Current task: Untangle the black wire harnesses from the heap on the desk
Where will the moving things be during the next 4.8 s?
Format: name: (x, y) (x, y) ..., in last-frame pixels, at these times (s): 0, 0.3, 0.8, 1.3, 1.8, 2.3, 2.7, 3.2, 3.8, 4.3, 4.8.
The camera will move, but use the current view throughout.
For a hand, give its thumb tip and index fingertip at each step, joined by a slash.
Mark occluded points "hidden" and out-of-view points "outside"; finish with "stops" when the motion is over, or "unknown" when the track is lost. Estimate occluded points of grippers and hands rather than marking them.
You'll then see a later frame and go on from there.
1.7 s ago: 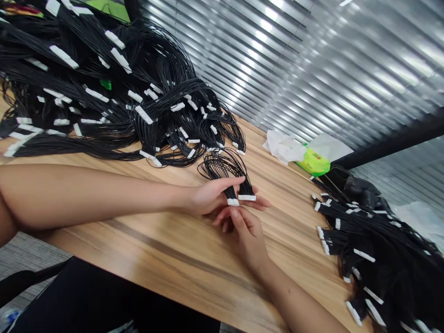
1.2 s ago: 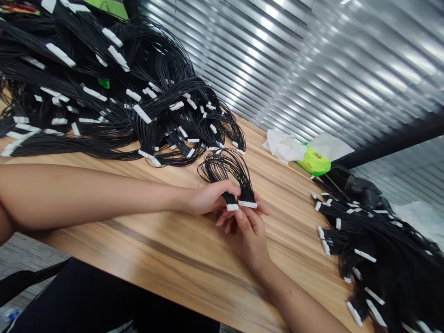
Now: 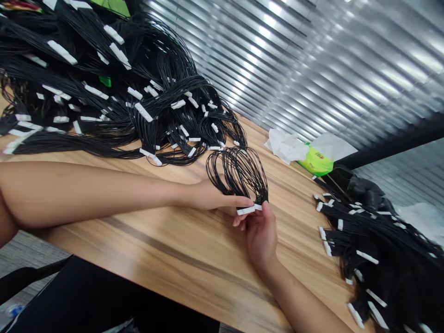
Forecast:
looped black wire harness with white connectors: (239, 175) (240, 174) (234, 176) (230, 175) (239, 179) (270, 170) (268, 172) (268, 173) (269, 171) (277, 171) (269, 180)
left hand: (261, 201)/(243, 223) (256, 200)/(245, 215) (250, 199)/(266, 202) (248, 190)/(263, 198) (251, 201)/(255, 222) (241, 156)/(241, 161) (240, 164)/(241, 160) (248, 177)/(244, 178) (250, 189)/(247, 187) (245, 173)/(238, 184) (247, 176)/(250, 153)
right hand: (264, 199)/(240, 219) (262, 202)/(238, 219) (253, 201)/(233, 221) (246, 206)/(232, 209) (258, 207)/(248, 225) (275, 195)/(263, 209) (269, 203)/(259, 216) (269, 200)/(258, 213) (270, 200)/(256, 213) (280, 201)/(266, 211) (263, 218)/(258, 221)

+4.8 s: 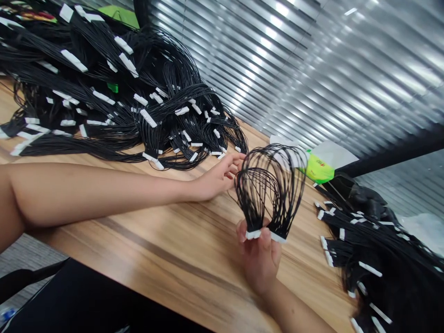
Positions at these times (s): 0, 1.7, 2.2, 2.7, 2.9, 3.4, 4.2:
looped black wire harness with white connectors: (271, 188) (246, 188) (244, 188) (243, 189) (243, 188) (252, 189) (277, 182)
left hand: (249, 182)/(251, 159) (249, 196)/(251, 203) (248, 198)/(248, 204) (250, 195)/(250, 200) (251, 202)/(255, 208) (256, 187)/(250, 199) (251, 198)/(244, 203)
right hand: (265, 226)/(259, 228) (259, 222)/(244, 239) (253, 223)/(240, 234) (250, 226)/(236, 233) (250, 226)/(235, 232) (261, 219)/(249, 230) (273, 210)/(257, 222)

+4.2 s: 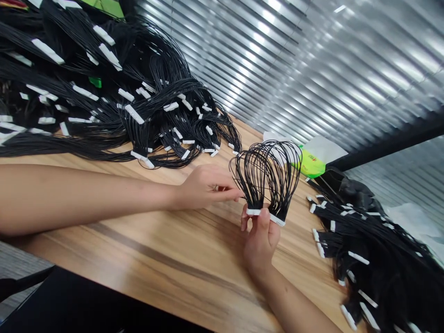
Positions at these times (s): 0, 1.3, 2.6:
left hand: (243, 194)/(237, 200) (248, 194)/(240, 194) (231, 181)/(239, 162)
right hand: (265, 206)/(249, 218) (258, 205)/(243, 215) (271, 209)/(261, 214)

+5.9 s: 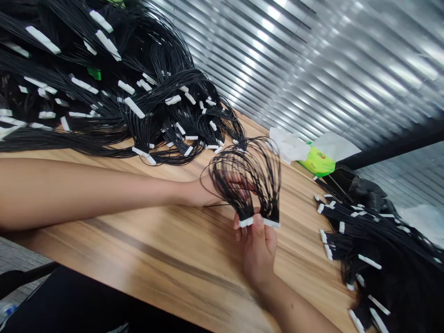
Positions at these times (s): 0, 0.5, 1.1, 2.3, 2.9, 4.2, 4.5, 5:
looped black wire harness with white connectors: (246, 179) (274, 178) (281, 176) (270, 173) (252, 169) (255, 171) (250, 172) (242, 175)
left hand: (253, 197)/(250, 199) (245, 207)/(233, 210) (246, 184)/(248, 193) (248, 192)/(250, 192) (238, 192)/(236, 193) (238, 180)/(247, 180) (237, 168)/(227, 170) (235, 154)/(244, 152)
right hand: (257, 212)/(244, 218) (273, 210)/(256, 217) (273, 205)/(258, 214) (262, 202)/(246, 212) (249, 197)/(236, 211) (259, 207)/(244, 219) (256, 206)/(241, 220) (248, 206)/(238, 223)

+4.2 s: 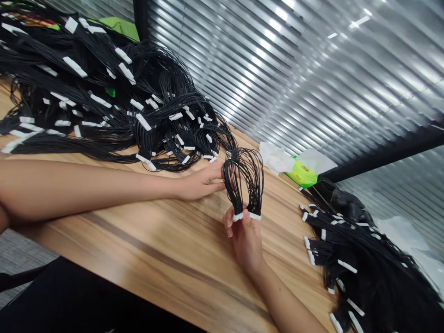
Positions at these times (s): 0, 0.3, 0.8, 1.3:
looped black wire harness with white connectors: (243, 179) (239, 180) (232, 181) (219, 190)
left hand: (229, 186)/(237, 187) (228, 176)/(220, 177) (228, 164)/(235, 162) (229, 185)/(221, 193)
right hand: (245, 209)/(234, 221) (243, 208)/(231, 222) (237, 209)/(228, 224) (235, 218)/(225, 231)

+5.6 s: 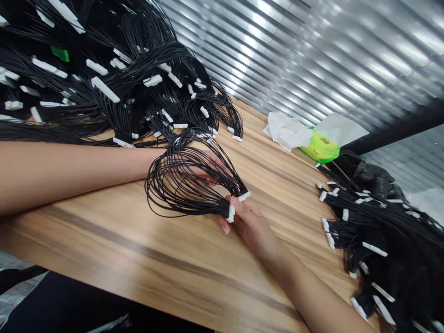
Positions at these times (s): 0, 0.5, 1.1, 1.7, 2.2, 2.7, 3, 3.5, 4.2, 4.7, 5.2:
looped black wire harness with white connectors: (196, 178) (195, 176) (254, 158) (222, 166) (218, 155) (213, 158) (223, 157) (241, 158) (243, 147) (209, 156) (204, 161)
right hand: (231, 196)/(225, 224) (230, 196)/(222, 228) (261, 186)/(251, 202) (232, 193)/(215, 218) (218, 185)/(200, 205) (226, 196)/(207, 214) (224, 196)/(204, 214) (242, 185)/(228, 196) (244, 183)/(219, 191) (220, 190)/(203, 207) (229, 193)/(215, 212)

